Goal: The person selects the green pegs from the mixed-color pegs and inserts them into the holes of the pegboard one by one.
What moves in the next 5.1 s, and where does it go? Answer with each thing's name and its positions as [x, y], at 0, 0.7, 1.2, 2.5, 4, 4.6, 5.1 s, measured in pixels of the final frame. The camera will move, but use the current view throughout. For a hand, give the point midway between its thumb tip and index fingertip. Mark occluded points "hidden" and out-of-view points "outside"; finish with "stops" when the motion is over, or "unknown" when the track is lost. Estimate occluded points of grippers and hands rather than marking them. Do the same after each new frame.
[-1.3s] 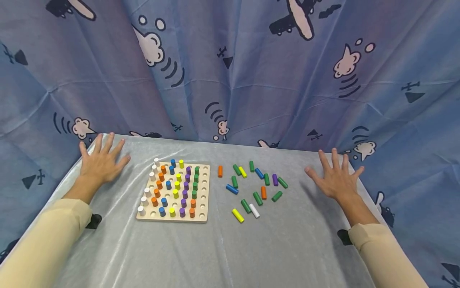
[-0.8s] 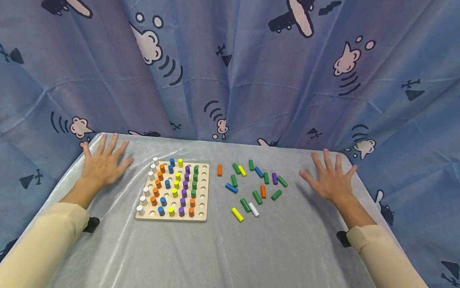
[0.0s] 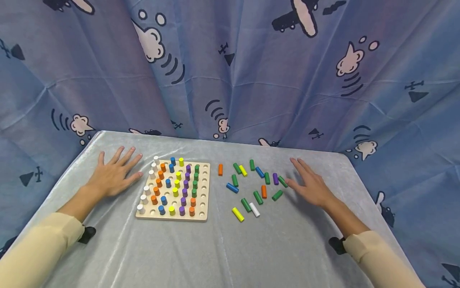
green wooden peg: [282, 182] [282, 182] [282, 182] [284, 180] [284, 176] [264, 164] [242, 158]
left hand: [151, 163] [155, 177] [156, 180] stops
right hand: [296, 169] [295, 177] [295, 180] [296, 178] [292, 170] [272, 157] [249, 152]

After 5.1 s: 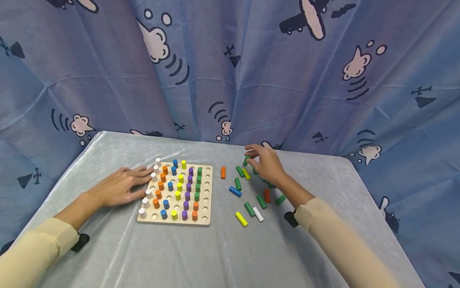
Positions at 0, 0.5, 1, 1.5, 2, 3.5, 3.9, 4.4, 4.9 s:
green wooden peg: [246, 161] [229, 159] [215, 159] [205, 162] [200, 164] stops
right hand: [253, 155] [236, 153] [222, 152] [211, 156] [208, 158] [249, 156] [273, 163] [287, 180] [290, 193]

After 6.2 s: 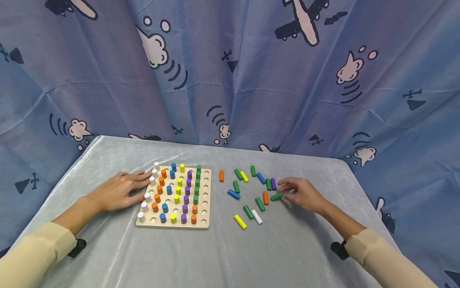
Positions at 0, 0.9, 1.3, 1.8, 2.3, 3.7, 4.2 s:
green wooden peg: [277, 196] [270, 194] [266, 187] [249, 179] [228, 173] [206, 168] [206, 168]
right hand: [288, 191] [277, 188] [272, 180] [255, 173] [235, 167] [213, 162] [213, 163]

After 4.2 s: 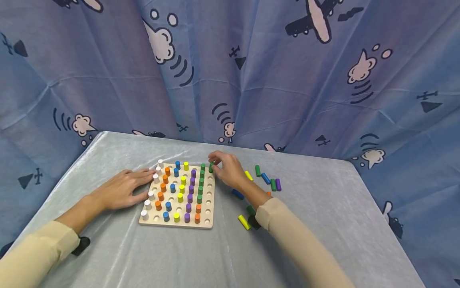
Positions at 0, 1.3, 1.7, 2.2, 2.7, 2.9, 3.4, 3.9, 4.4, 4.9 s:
green wooden peg: [274, 185] [274, 185] [274, 185] [274, 185] [275, 186] [275, 187] [274, 184] [271, 181] [258, 172] [239, 169]
right hand: [218, 162] [271, 168] [280, 178] [281, 180] [281, 182] [281, 181] [279, 181] [275, 177] [262, 170] [243, 167]

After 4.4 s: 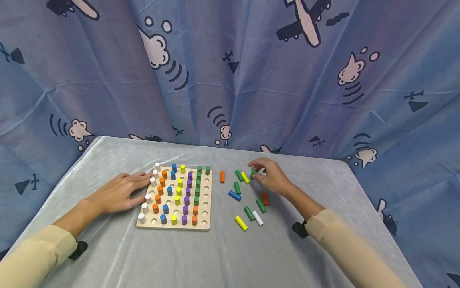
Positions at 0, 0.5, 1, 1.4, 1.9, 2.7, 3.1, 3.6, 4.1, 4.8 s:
green wooden peg: [253, 173] [235, 170] [218, 171] [212, 173] [208, 176] stops
right hand: [258, 171] [239, 168] [223, 168] [217, 171] [212, 172] [235, 160] [252, 157] [260, 163] [260, 165] [258, 166]

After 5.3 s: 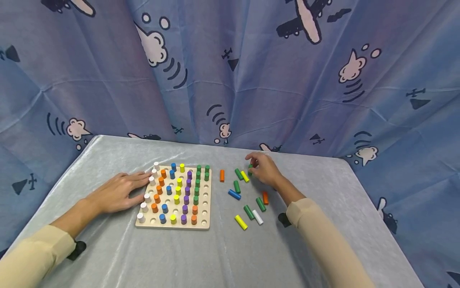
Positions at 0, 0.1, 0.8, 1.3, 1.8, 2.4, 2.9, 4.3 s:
green wooden peg: [250, 168] [250, 169] [247, 170] [239, 172] [224, 175] [208, 180] [207, 182] [206, 184]
right hand: [255, 164] [255, 165] [252, 167] [243, 169] [228, 172] [214, 178] [212, 179] [256, 183]

